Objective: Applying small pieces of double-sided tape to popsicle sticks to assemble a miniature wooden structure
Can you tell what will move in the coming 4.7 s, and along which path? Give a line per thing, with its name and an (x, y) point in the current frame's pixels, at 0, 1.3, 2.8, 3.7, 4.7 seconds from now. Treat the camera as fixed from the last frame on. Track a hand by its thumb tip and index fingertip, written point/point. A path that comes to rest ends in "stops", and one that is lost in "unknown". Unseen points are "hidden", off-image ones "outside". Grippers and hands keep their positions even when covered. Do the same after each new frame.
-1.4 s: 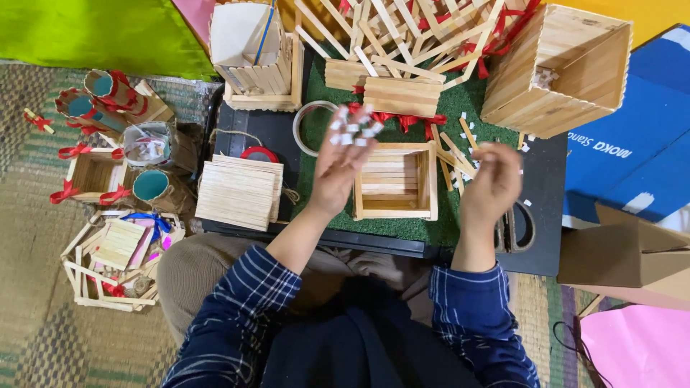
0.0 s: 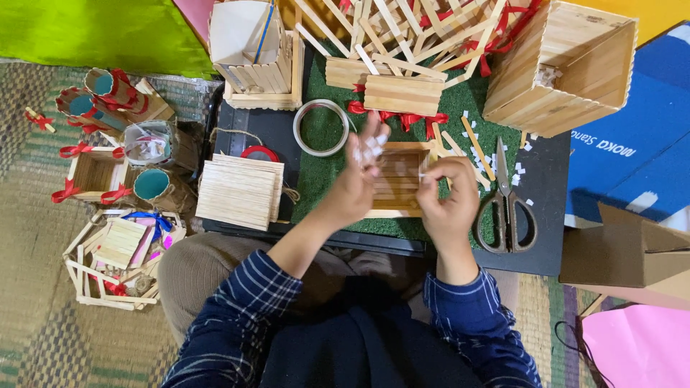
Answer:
wooden popsicle stick: hidden (361, 187) (372, 202) hidden hidden
small white double-sided tape pieces: (370, 149) (353, 163) (386, 176) hidden hidden
left hand: (370, 161)/(354, 125) (379, 183)/(310, 143) (391, 192)/(359, 162) (395, 201)/(415, 213) (395, 200)/(402, 194)
right hand: (432, 172)/(427, 169) (407, 178)/(406, 181) (432, 172)/(423, 161) (411, 175)/(413, 175) (414, 181)/(412, 182)

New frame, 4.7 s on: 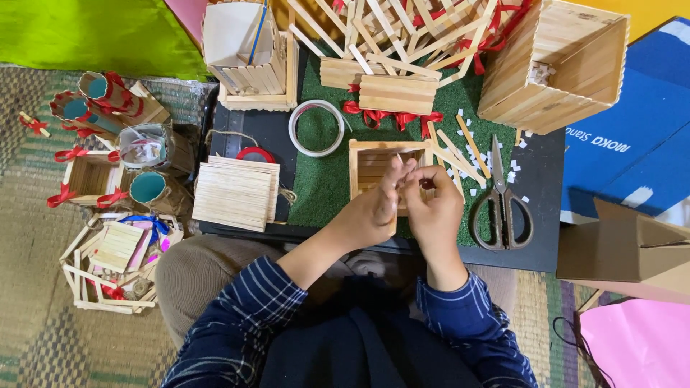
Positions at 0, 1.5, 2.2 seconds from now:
left hand: (392, 199)/(398, 193) (385, 224)/(399, 153) (382, 224)/(398, 154)
right hand: (410, 180)/(408, 181) (406, 192)/(398, 191) (403, 190)/(394, 190)

